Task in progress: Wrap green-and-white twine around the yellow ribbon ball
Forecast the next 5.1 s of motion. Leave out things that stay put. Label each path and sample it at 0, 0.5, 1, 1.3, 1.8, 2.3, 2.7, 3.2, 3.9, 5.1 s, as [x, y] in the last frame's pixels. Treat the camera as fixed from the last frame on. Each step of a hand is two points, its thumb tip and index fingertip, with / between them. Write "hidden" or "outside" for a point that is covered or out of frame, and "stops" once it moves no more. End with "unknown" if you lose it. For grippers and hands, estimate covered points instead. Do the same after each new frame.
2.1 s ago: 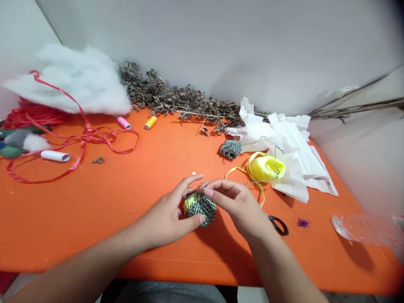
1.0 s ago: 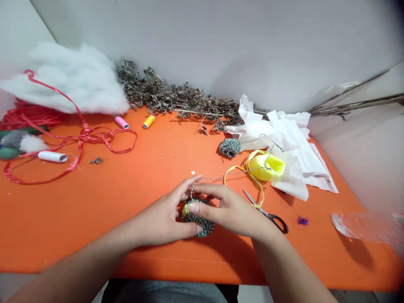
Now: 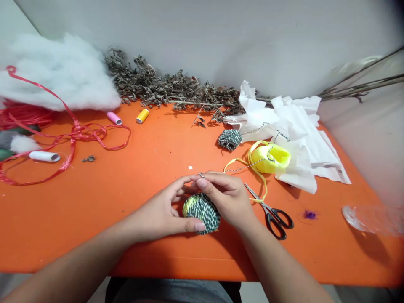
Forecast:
yellow ribbon ball wrapped in twine: [201, 213] [200, 208] [201, 202] [202, 200] [202, 200] [205, 203] [207, 197] [196, 197] [198, 199] [191, 194]
green-and-white twine strand: [202, 174] [204, 172] [210, 168] [214, 169] [217, 168] [211, 169] [214, 167] [204, 171] [212, 169] [215, 177]
left hand: [207, 223]/[204, 182] [204, 223]/[199, 176] [201, 219]/[199, 171] [198, 217]/[203, 176] [197, 215]/[204, 188] [194, 216]/[211, 211] [192, 210]/[209, 188] [203, 204]/[201, 182] [200, 216]/[202, 182] [200, 204]/[195, 174]
right hand: [196, 181]/[188, 181] [200, 174]/[194, 175] [204, 174]/[197, 176] [209, 174]/[202, 174] [211, 172]/[205, 172] [204, 175]/[198, 174] [204, 172]/[199, 172] [198, 181]/[191, 179] [201, 174]/[196, 174] [200, 182]/[197, 179]

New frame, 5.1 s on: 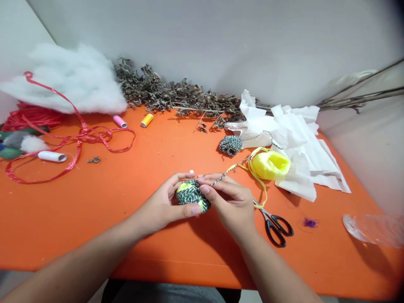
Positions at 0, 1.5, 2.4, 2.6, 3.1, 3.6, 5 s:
yellow ribbon ball wrapped in twine: [193, 197] [198, 203] [194, 204] [194, 204] [196, 205] [196, 203] [195, 197]
green-and-white twine strand: [216, 181] [216, 178] [210, 179] [210, 179] [210, 179] [212, 178] [206, 174]
left hand: [201, 207]/[196, 178] [202, 223]/[202, 188] [202, 216]/[197, 188] [201, 218]/[196, 189] [205, 213]/[203, 190] [202, 218]/[199, 188] [198, 218]/[198, 182]
right hand: [201, 186]/[199, 182] [201, 186]/[201, 188] [195, 191]/[193, 190] [195, 190]/[195, 192] [195, 188]/[198, 192] [199, 186]/[202, 191] [196, 187]/[200, 183]

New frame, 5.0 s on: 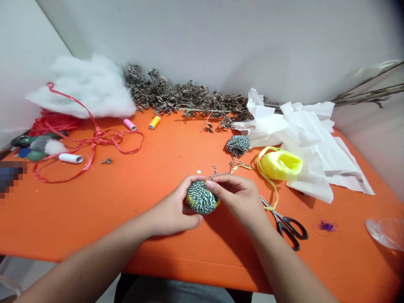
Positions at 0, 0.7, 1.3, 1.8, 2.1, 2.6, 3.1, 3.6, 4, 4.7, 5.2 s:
green-and-white twine strand: [213, 174] [213, 175] [213, 175] [210, 179] [213, 177] [212, 179] [217, 174] [229, 177] [230, 175] [222, 172] [224, 172]
left hand: [206, 217]/[206, 182] [210, 214]/[208, 183] [209, 218]/[206, 183] [209, 209]/[207, 190] [210, 216]/[206, 183] [211, 216]/[205, 187] [210, 216]/[203, 184] [207, 228]/[205, 188] [210, 232]/[208, 185] [205, 214]/[211, 185] [207, 216]/[213, 183]
right hand: [203, 186]/[207, 183] [205, 185]/[208, 185] [204, 186]/[208, 184] [201, 193]/[207, 190] [207, 186]/[211, 185] [204, 192]/[210, 186] [215, 180]/[217, 183] [231, 174]/[231, 177] [228, 178]/[230, 181] [217, 182]/[221, 181] [218, 181]/[221, 181]

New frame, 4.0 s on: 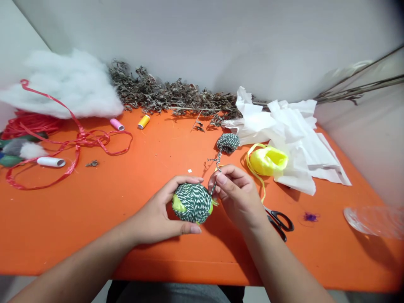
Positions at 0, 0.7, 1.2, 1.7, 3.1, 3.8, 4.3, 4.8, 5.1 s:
yellow ribbon ball wrapped in twine: [192, 204] [196, 198] [197, 199] [198, 201] [200, 204] [197, 205] [198, 200] [196, 201] [196, 197]
green-and-white twine strand: [217, 173] [210, 171] [212, 171] [211, 170] [209, 168] [215, 171] [210, 171] [209, 173] [214, 173]
left hand: [200, 231]/[197, 184] [196, 213]/[200, 184] [197, 215]/[202, 182] [200, 220]/[199, 185] [201, 221]/[204, 185] [202, 226]/[201, 189] [199, 220]/[203, 184] stops
right hand: [215, 176]/[218, 179] [205, 181]/[209, 180] [206, 179]/[210, 180] [208, 175]/[210, 175] [205, 173]/[209, 176] [209, 177]/[212, 178] [203, 182]/[208, 179] [203, 183]/[208, 181] [208, 183]/[212, 181]

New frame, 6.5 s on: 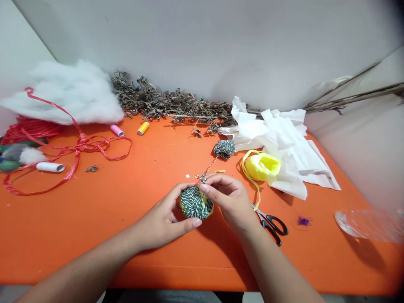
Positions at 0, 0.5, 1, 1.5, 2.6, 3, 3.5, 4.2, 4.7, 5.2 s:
yellow ribbon ball wrapped in twine: [196, 204] [196, 207] [197, 203] [193, 207] [197, 221] [199, 250] [191, 212] [193, 210] [190, 203] [193, 206]
green-and-white twine strand: [203, 178] [200, 180] [199, 177] [196, 180] [216, 190] [217, 190] [195, 182] [196, 182] [193, 180] [197, 179]
left hand: [200, 220]/[196, 188] [199, 227]/[196, 192] [198, 219]/[197, 188] [196, 207]/[192, 192] [196, 237]/[204, 208] [189, 276]/[211, 225] [195, 221]/[195, 183] [198, 223]/[196, 180] [196, 209]/[191, 186] [199, 217]/[195, 187]
right hand: [200, 188]/[205, 187] [197, 189]/[201, 189] [197, 185]/[200, 185] [193, 191]/[196, 191] [218, 166]/[221, 174] [239, 158]/[252, 142] [193, 203]/[192, 196] [196, 191]/[193, 191] [192, 191]/[194, 190] [196, 187]/[198, 188]

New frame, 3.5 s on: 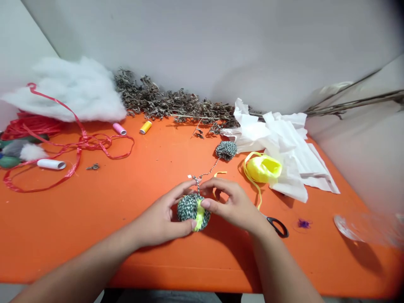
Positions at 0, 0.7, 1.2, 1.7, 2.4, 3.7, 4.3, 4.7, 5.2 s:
yellow ribbon ball wrapped in twine: [194, 213] [196, 211] [193, 204] [196, 207] [196, 210] [227, 177] [232, 189] stops
green-and-white twine strand: [198, 183] [200, 183] [197, 181] [200, 180] [204, 181] [240, 158] [241, 163] [241, 164] [237, 165]
left hand: [198, 222]/[197, 183] [201, 224]/[199, 181] [199, 210]/[194, 186] [202, 218]/[198, 188] [201, 220]/[199, 193] [235, 181]/[232, 168] [237, 201]/[235, 176] [233, 206]/[237, 182] [232, 206]/[235, 181]
right hand: [197, 203]/[195, 196] [199, 192]/[196, 192] [195, 192]/[197, 191] [200, 188]/[202, 189] [204, 181]/[203, 185] [245, 158]/[244, 162] [241, 160]/[242, 166] [242, 164]/[243, 168] [238, 165]/[239, 168]

